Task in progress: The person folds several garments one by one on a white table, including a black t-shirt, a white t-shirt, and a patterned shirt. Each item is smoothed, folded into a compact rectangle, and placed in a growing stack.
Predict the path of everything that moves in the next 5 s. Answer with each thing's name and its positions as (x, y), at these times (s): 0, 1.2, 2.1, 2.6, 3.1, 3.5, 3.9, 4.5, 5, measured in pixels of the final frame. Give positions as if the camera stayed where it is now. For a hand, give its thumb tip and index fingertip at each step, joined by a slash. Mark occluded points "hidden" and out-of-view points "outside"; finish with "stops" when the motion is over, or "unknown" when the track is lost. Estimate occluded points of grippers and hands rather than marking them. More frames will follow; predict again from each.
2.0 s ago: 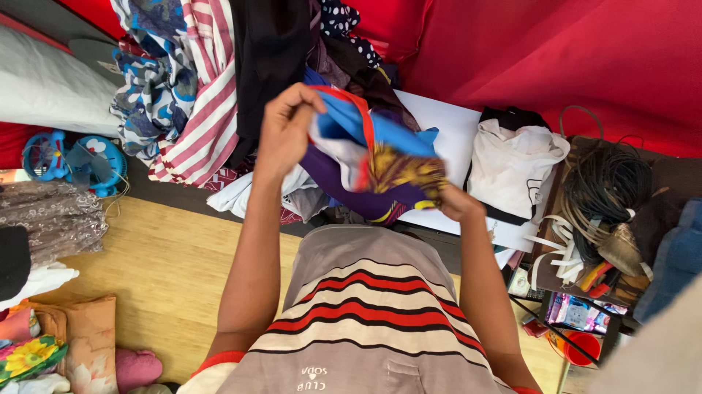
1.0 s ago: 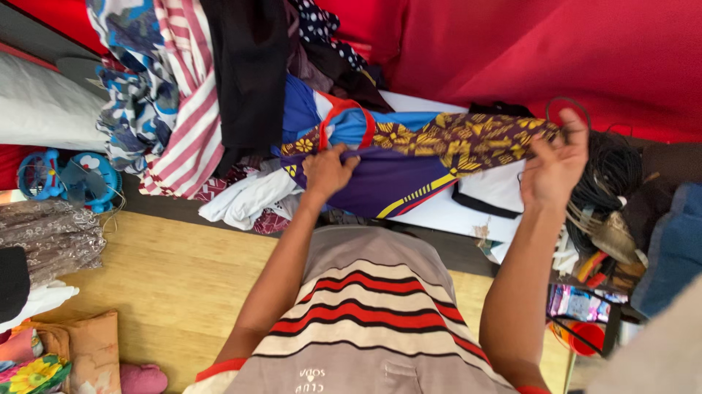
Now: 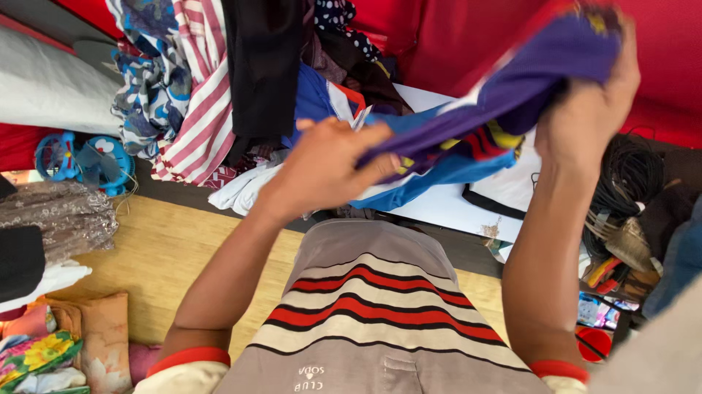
blue and purple jersey with patterned sleeves: (466, 131) (395, 137) (422, 143) (405, 156) (441, 146) (475, 131) (482, 141) (501, 136) (568, 177)
left hand: (387, 163)/(383, 142) (406, 163)/(390, 120) (346, 105)/(329, 77) (400, 140)/(406, 117) (384, 147)/(375, 129) (406, 119)/(398, 90) (353, 90)/(360, 83) (374, 170)/(376, 152) (438, 241)/(451, 227)
right hand: (554, 67)/(577, 25) (384, 165)/(382, 146) (564, 118)/(569, 104) (445, 167)/(459, 124) (512, 118)/(511, 111) (568, 134)/(573, 116) (588, 145)/(604, 114) (622, 106)/(603, 115) (638, 111)/(638, 102)

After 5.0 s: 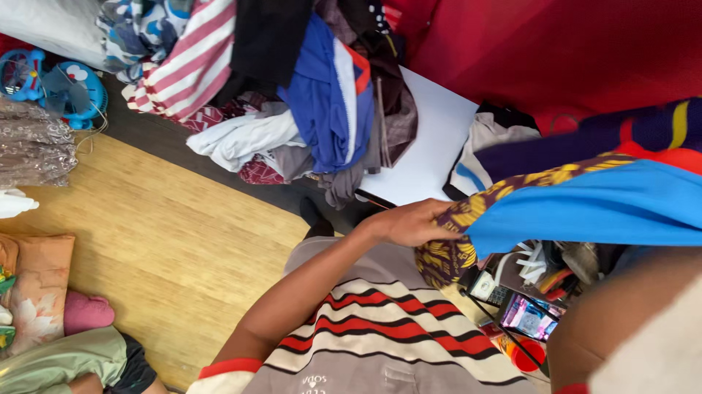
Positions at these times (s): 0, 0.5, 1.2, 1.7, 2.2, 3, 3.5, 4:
blue and purple jersey with patterned sleeves: (592, 197) (459, 175) (423, 156) (442, 165) (434, 158) (414, 161) (409, 165) (415, 133)
left hand: (459, 239)/(470, 228) (357, 224)/(352, 197) (336, 188)/(337, 190) (350, 189)/(352, 189) (334, 176)/(335, 175) (300, 205)/(294, 197) (273, 197)/(281, 199) (289, 78)/(288, 76)
right hand: (664, 145)/(664, 137) (487, 118)/(517, 106) (450, 148)/(468, 140) (458, 220)/(454, 218) (493, 234)/(485, 223) (506, 256)/(502, 243) (512, 251)/(507, 241) (509, 203)/(507, 204)

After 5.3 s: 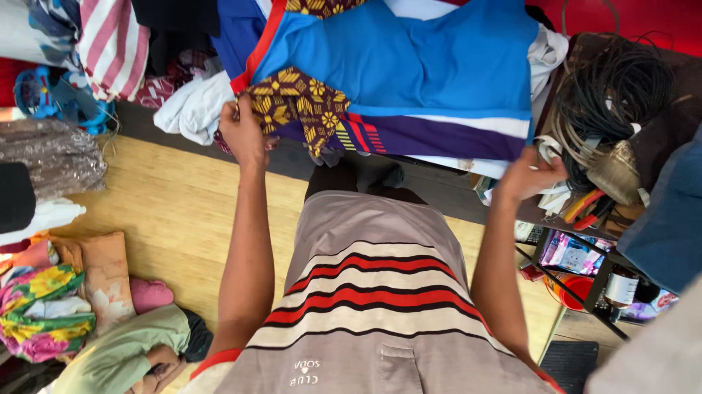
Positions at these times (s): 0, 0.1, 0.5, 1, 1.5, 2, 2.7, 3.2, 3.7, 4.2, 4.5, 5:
blue and purple jersey with patterned sleeves: (395, 82) (392, 81) (396, 86) (423, 93) (407, 102) (411, 88) (407, 77) (413, 69) (404, 72) (403, 114) (396, 119) (418, 118)
left hand: (241, 95)/(247, 112) (243, 102)/(249, 118) (266, 121)/(256, 129) (284, 126)/(275, 117) (290, 125)/(280, 118) (340, 29)/outside outside outside outside (273, 106)/(277, 111) (277, 125)/(282, 127) (317, 117)/(305, 108)
right hand: (519, 147)/(543, 149) (473, 135)/(488, 130) (340, 116)/(347, 116) (378, 62)/(379, 42) (387, 8)/outside outside (509, 28)/(529, 16) (532, 19)/(540, 12) (560, 88)/(565, 77) (538, 151)/(531, 155) (498, 147)/(502, 134) (381, 76)/(391, 81)

